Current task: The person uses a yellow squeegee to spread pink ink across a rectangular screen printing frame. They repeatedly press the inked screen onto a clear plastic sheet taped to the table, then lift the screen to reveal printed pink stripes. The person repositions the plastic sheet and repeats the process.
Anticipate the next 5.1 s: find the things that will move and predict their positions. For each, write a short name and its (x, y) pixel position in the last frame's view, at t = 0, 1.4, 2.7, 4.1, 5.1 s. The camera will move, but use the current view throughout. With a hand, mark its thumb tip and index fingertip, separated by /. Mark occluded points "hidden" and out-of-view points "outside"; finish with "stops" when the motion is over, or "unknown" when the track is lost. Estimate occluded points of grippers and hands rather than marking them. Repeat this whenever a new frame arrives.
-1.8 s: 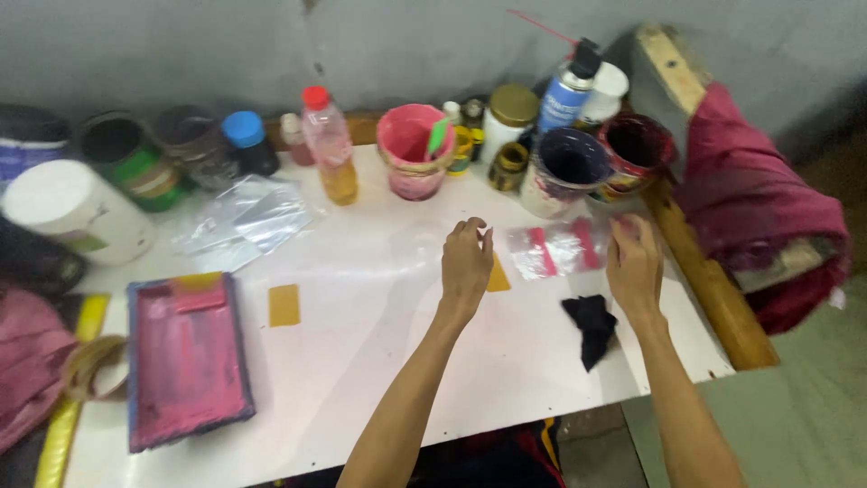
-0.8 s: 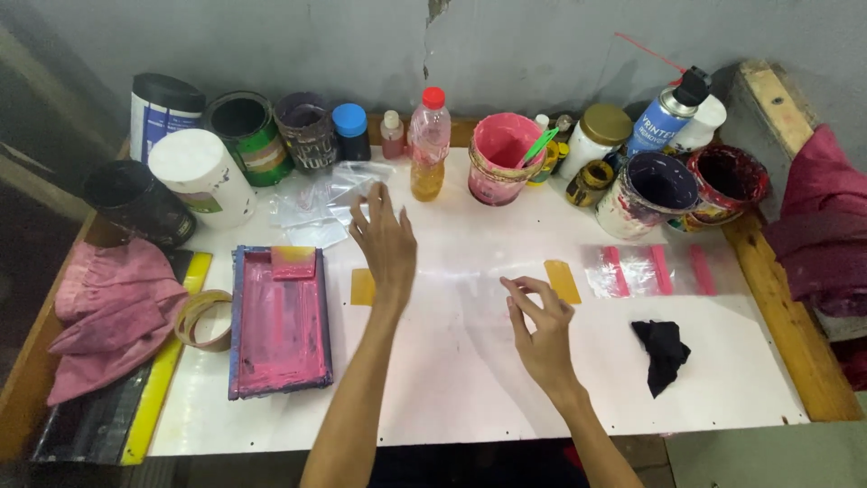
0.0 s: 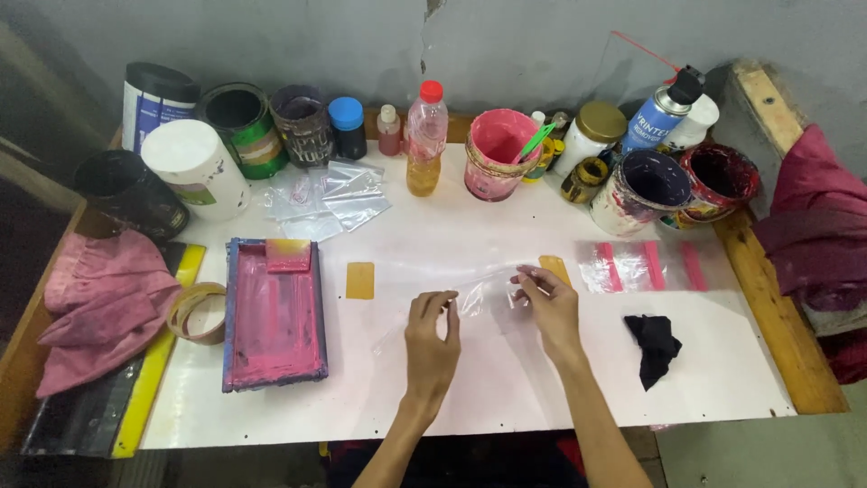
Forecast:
clear plastic sheet: (485, 298) (465, 283) (461, 284) (458, 282) (466, 280)
left hand: (452, 307)/(457, 295) (390, 280)/(376, 269) (388, 286)/(386, 265) (382, 282)/(382, 262) (373, 275)/(381, 263)
right hand: (522, 277)/(519, 269) (543, 266)/(547, 267) (538, 280)/(535, 260) (534, 279)/(533, 257) (566, 270)/(560, 252)

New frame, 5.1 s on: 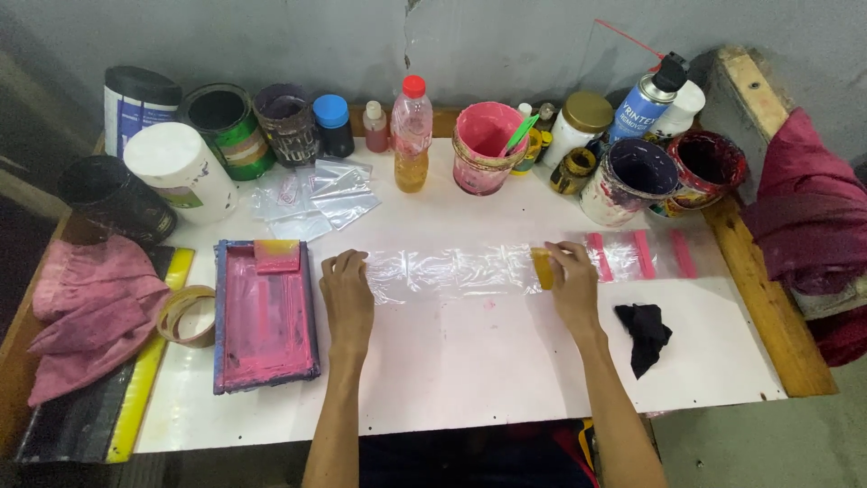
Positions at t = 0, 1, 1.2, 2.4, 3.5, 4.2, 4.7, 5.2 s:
clear plastic sheet: (454, 272) (458, 269) (458, 269) (457, 273) (449, 273) (450, 272) (433, 281) (433, 281)
left hand: (361, 270)/(368, 258) (381, 284)/(379, 259) (381, 284)/(379, 260) (377, 277)/(372, 248) (398, 272)/(385, 243) (406, 260)/(371, 229) (366, 268)/(351, 224) (239, 275)/(217, 267)
right hand: (554, 259)/(548, 242) (541, 273)/(533, 249) (532, 272)/(525, 251) (546, 269)/(543, 241) (504, 281)/(499, 263) (507, 274)/(508, 250) (527, 267)/(527, 253) (464, 293)/(464, 278)

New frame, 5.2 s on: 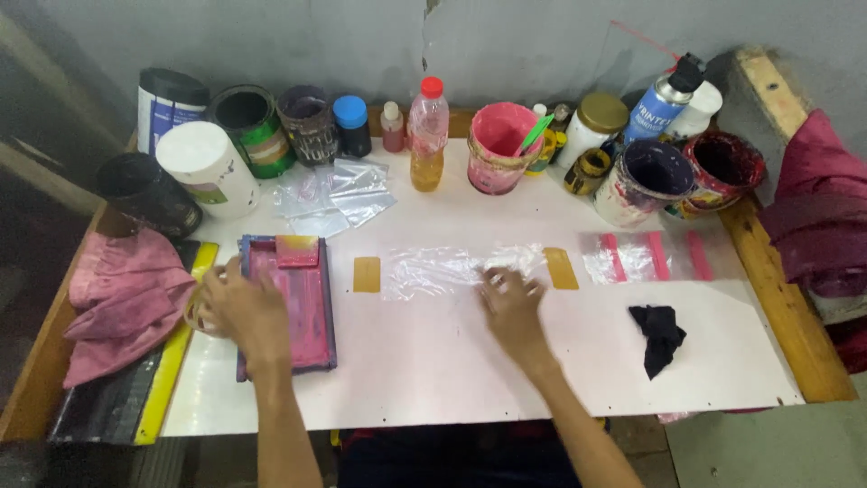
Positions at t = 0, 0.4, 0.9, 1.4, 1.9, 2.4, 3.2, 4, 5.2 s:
blue screen printing frame with pink ink: (289, 306) (280, 308) (293, 294) (359, 282) (418, 277) stops
left hand: (264, 269)/(244, 261) (240, 296)/(225, 280) (252, 279)/(247, 279) (324, 264)/(324, 264) (374, 254)/(382, 266) (369, 254)/(377, 272) (380, 265)/(382, 247) stops
right hand: (480, 292)/(480, 277) (346, 322)/(343, 307) (326, 303)/(329, 296) (389, 295)/(393, 282) (451, 287)/(454, 274) (445, 287)/(449, 275) (447, 230)/(443, 216) (450, 278)/(453, 267) (446, 256)/(448, 250)

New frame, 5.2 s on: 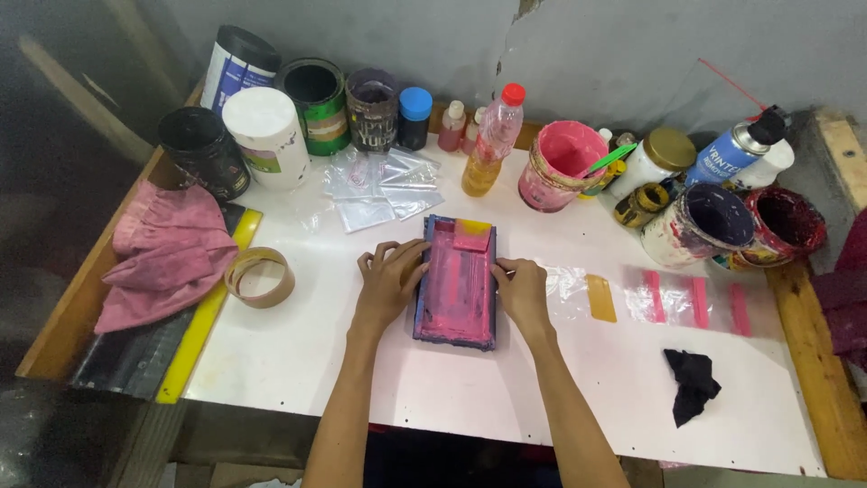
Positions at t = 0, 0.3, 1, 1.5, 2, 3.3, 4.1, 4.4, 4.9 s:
small yellow squeegee: (471, 235) (471, 235) (471, 235) (472, 239) (465, 236) (461, 249) (464, 238) (461, 235) (458, 258)
right hand: (490, 268)/(492, 261) (489, 268)/(492, 260) (485, 233)/(478, 216) (480, 240)/(479, 229) (475, 238)/(464, 232) (471, 253)/(463, 248) (477, 242)/(470, 237) (469, 238)/(464, 235) (474, 259)/(461, 257)

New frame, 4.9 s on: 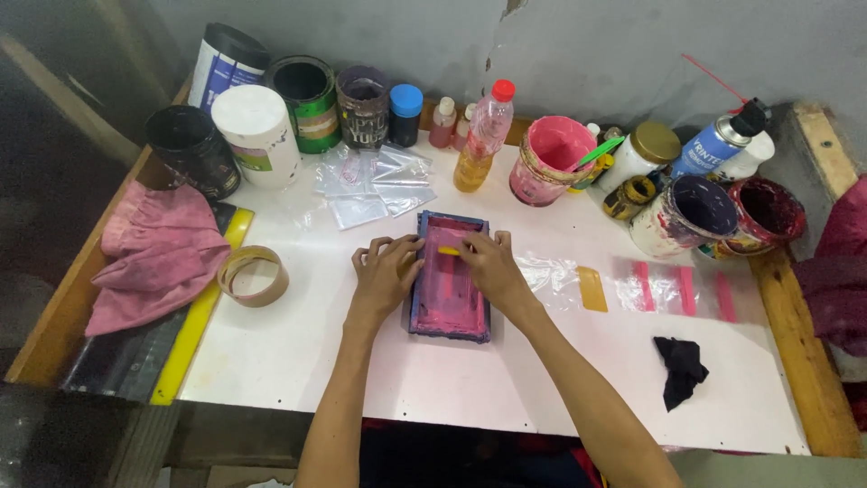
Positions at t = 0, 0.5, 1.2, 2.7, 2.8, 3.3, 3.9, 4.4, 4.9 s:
small yellow squeegee: (452, 252) (447, 298) (465, 234) (465, 276) (464, 256) (451, 237) (451, 236) (458, 232) (451, 246)
right hand: (469, 253)/(456, 252) (467, 308)/(453, 307) (480, 239)/(466, 233) (476, 283)/(464, 279) (474, 261)/(460, 256) (466, 239)/(452, 238) (463, 240)/(452, 235) (468, 238)/(462, 233) (467, 250)/(457, 247)

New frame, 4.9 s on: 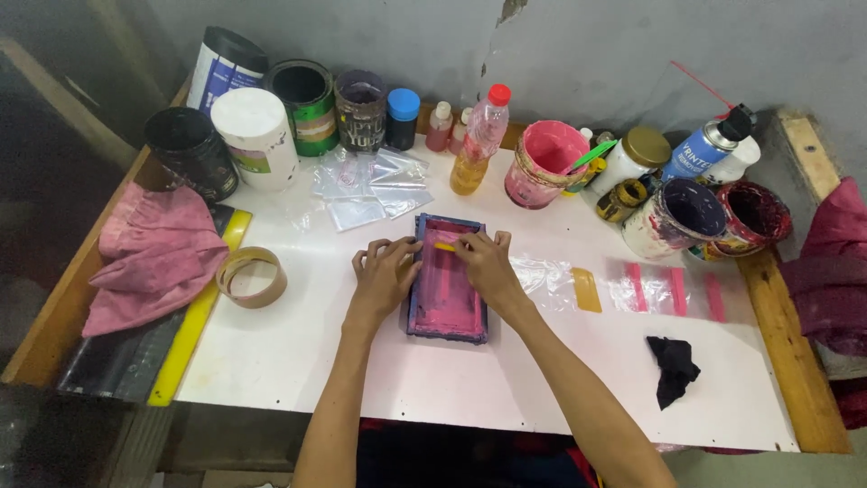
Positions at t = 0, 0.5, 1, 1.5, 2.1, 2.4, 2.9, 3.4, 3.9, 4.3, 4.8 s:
small yellow squeegee: (448, 248) (443, 301) (452, 288) (451, 234) (448, 243) (454, 233) (448, 259) (441, 315) (458, 242) (453, 229) (455, 230)
right hand: (465, 252)/(454, 249) (466, 309)/(449, 306) (472, 292)/(454, 294) (465, 238)/(455, 235) (465, 248)/(453, 242) (469, 236)/(457, 233) (463, 263)/(451, 262) (467, 321)/(450, 316) (476, 250)/(460, 240) (463, 228)/(455, 223) (496, 242)/(494, 233)

